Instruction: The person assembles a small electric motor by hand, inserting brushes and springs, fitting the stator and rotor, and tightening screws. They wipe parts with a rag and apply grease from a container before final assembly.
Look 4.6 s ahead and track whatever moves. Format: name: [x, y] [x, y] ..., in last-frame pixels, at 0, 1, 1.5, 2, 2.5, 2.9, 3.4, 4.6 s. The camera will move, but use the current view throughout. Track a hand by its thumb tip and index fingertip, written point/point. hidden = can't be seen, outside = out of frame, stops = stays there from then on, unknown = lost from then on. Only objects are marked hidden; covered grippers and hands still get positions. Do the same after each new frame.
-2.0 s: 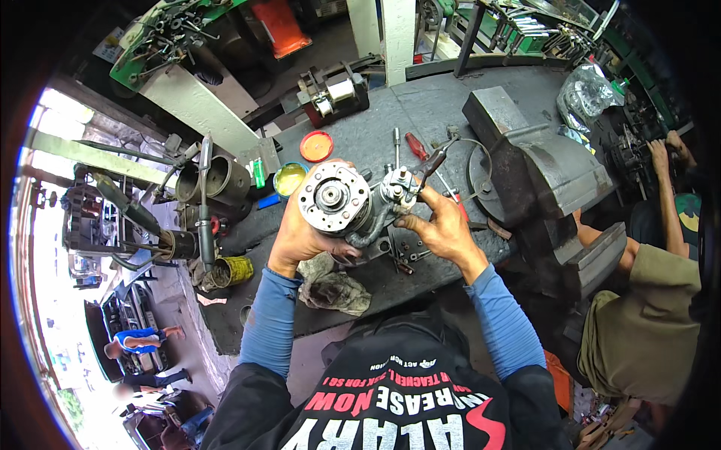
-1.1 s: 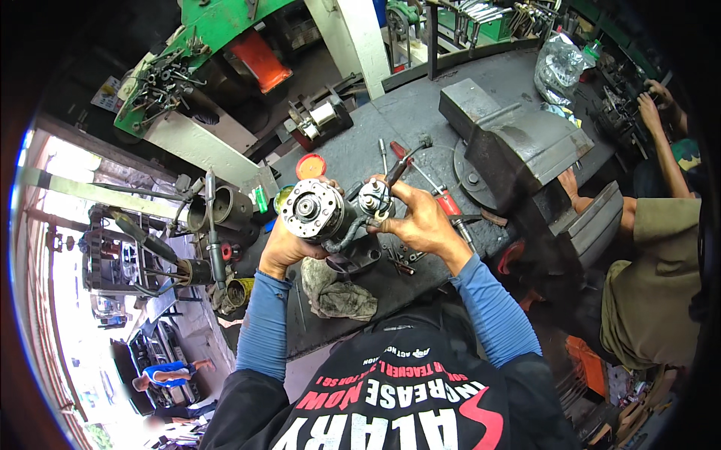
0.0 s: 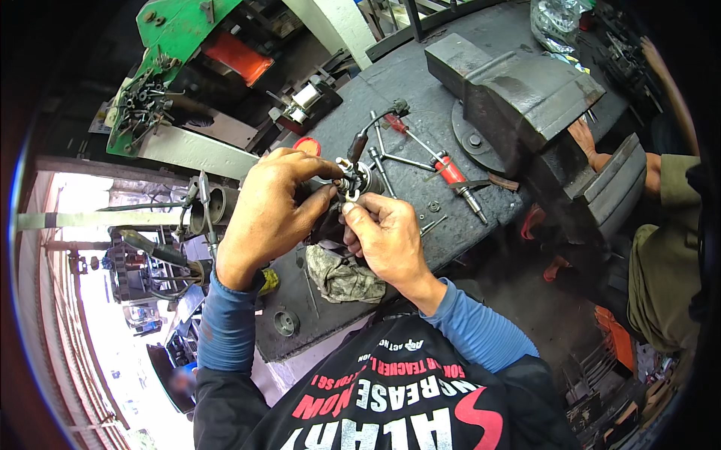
starter motor with solenoid: [332, 200] [334, 197] [333, 196] [333, 194] [333, 195] [331, 195] [329, 197] [350, 169]
left hand: [325, 193]/[334, 171] [329, 195]/[338, 175] [325, 192]/[337, 172] [324, 194]/[335, 172] [324, 192]/[335, 173] [328, 192]/[330, 177] [325, 189]/[330, 177] [366, 186]/[354, 176]
right hand: [345, 206]/[342, 224] [342, 206]/[340, 228] [338, 204]/[339, 226] [338, 203]/[339, 226] [338, 200]/[341, 227] [337, 202]/[339, 227] [335, 200]/[335, 216] [388, 172]/[385, 143]

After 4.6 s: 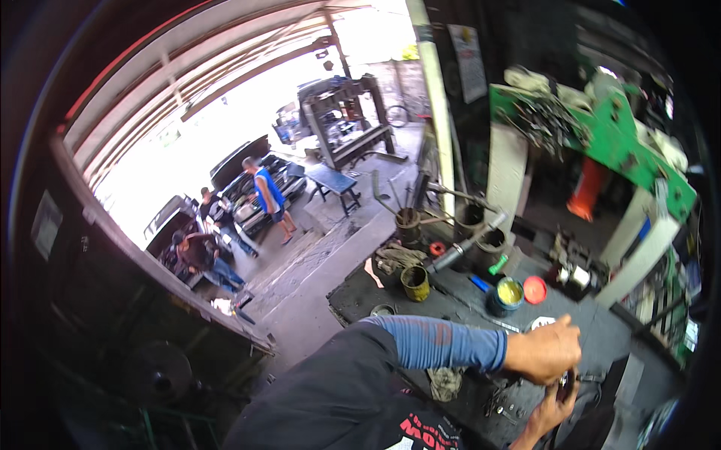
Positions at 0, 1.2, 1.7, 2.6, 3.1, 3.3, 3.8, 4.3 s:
starter motor with solenoid: [552, 354] [553, 341] [551, 350] [543, 351] [536, 349] [539, 345] [547, 350] [541, 357]
left hand: [549, 375]/[553, 364] [567, 379]/[565, 369] [556, 358]/[588, 308] [516, 369]/[553, 316] [530, 355]/[557, 327] [531, 352]/[557, 327] [539, 368]/[566, 339] [555, 340]/[552, 341]
right hand: [552, 379]/[570, 366] [558, 381]/[571, 374] [553, 380]/[572, 368] [553, 401]/[563, 396] [556, 358]/[562, 341] [553, 359]/[563, 340] [541, 387]/[581, 358] [524, 376]/[564, 367]

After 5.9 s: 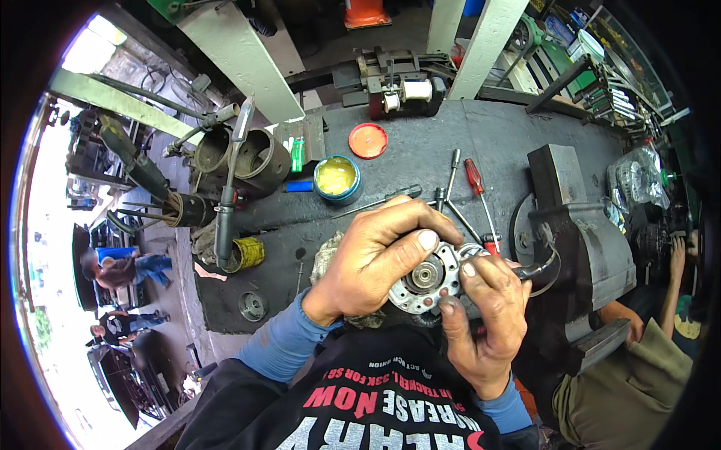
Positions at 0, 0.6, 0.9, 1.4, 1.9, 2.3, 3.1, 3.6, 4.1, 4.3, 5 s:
starter motor with solenoid: [430, 278] [427, 268] [432, 270] [438, 257] [433, 262] [418, 264] [420, 267] [416, 268] [431, 268] [435, 257] [428, 256]
left hand: [430, 240]/[446, 238] [418, 225]/[435, 223] [422, 232]/[436, 225] [428, 303]/[425, 207] [436, 299]/[439, 212] [384, 267]/[403, 237] [374, 268]/[390, 233] [370, 266]/[390, 231] [422, 320]/[444, 234] [437, 291]/[420, 216] [427, 236]/[410, 220]
right hand: [432, 301]/[457, 266] [437, 294]/[452, 231] [444, 292]/[456, 237] [445, 315]/[485, 223] [426, 314]/[460, 220] [411, 320]/[449, 222] [396, 323]/[441, 229] [399, 321]/[440, 228] [476, 328]/[508, 295] [440, 305]/[483, 243] [437, 282]/[454, 230]

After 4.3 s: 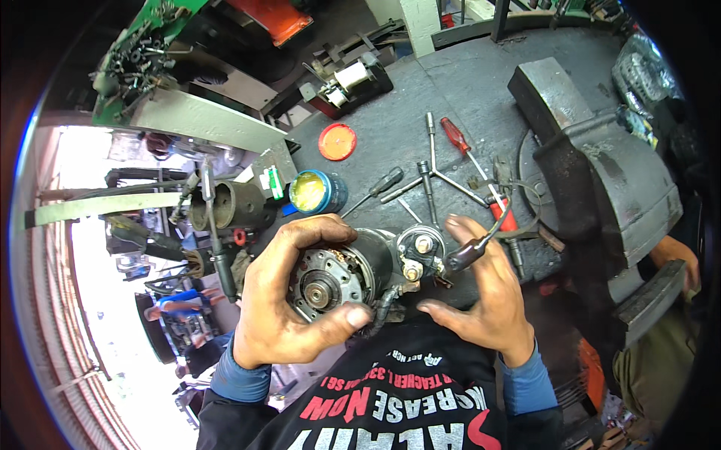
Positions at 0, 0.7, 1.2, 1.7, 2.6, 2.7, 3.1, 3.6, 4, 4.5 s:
left hand: [364, 310]/[337, 231] [334, 256]/[327, 239] [376, 300]/[313, 259] [373, 311]/[321, 266] [373, 333]/[261, 217] [374, 340]/[272, 236] [393, 351]/[307, 270] [397, 351]/[295, 274] [402, 344]/[296, 272] [356, 361]/[304, 246]
right hand: [429, 305]/[453, 227] [417, 282]/[411, 224] [413, 284]/[413, 222] [418, 289]/[415, 227] [416, 282]/[415, 223] [417, 287]/[414, 226] [418, 302]/[421, 243] [416, 307]/[422, 246] [417, 308]/[423, 244] [412, 287]/[415, 226]

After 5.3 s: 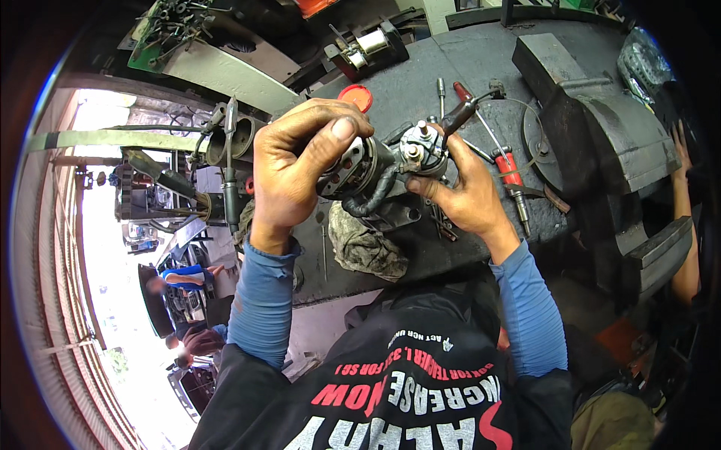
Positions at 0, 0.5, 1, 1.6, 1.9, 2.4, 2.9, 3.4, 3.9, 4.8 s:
starter motor with solenoid: [374, 166] [374, 169] [374, 168] [377, 172] [384, 164] [407, 175] [417, 194] [428, 203] [402, 182] [365, 174]
left hand: [348, 128]/[362, 127] [344, 130]/[355, 125] [345, 118]/[351, 116] [360, 134]/[364, 127] [369, 185]/[345, 105] [376, 199]/[370, 123] [381, 196]/[349, 113] [387, 200]/[362, 130] [332, 147]/[357, 100] [281, 180]/[309, 113]
right hand: [406, 187]/[424, 127] [402, 187]/[419, 131] [403, 186]/[421, 131] [406, 187]/[423, 134] [412, 189]/[431, 135] [417, 199]/[433, 147] [419, 206]/[437, 149] [427, 210]/[436, 148] [417, 204]/[434, 147] [487, 259]/[485, 251]

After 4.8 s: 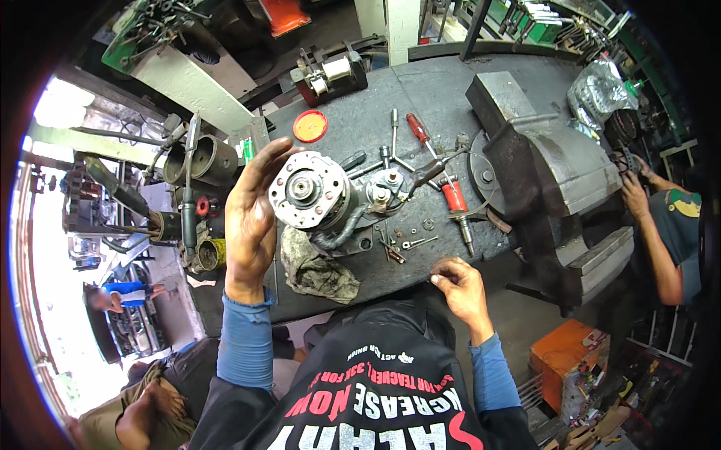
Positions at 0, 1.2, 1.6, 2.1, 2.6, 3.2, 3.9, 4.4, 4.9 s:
long thin through bolt: hidden [283, 265] [321, 293] [349, 293] [443, 258] [412, 267] [320, 148] [315, 160] [293, 156]
left hand: [263, 207]/[282, 139] [286, 278]/[280, 279] [302, 303]/[301, 297] [332, 305]/[330, 297] [262, 255]/[253, 223] [323, 224]/[307, 147] [329, 243]/[288, 138] [306, 236]/[291, 135] [303, 229]/[287, 141]
right hand: [435, 278]/[433, 270] [405, 280]/[406, 270] [344, 311]/[341, 282] [357, 298]/[357, 284] [470, 226]/[460, 203] [404, 238]/[403, 221] [310, 107]/[296, 75] [305, 113]/[292, 96] [290, 167]/[271, 150]

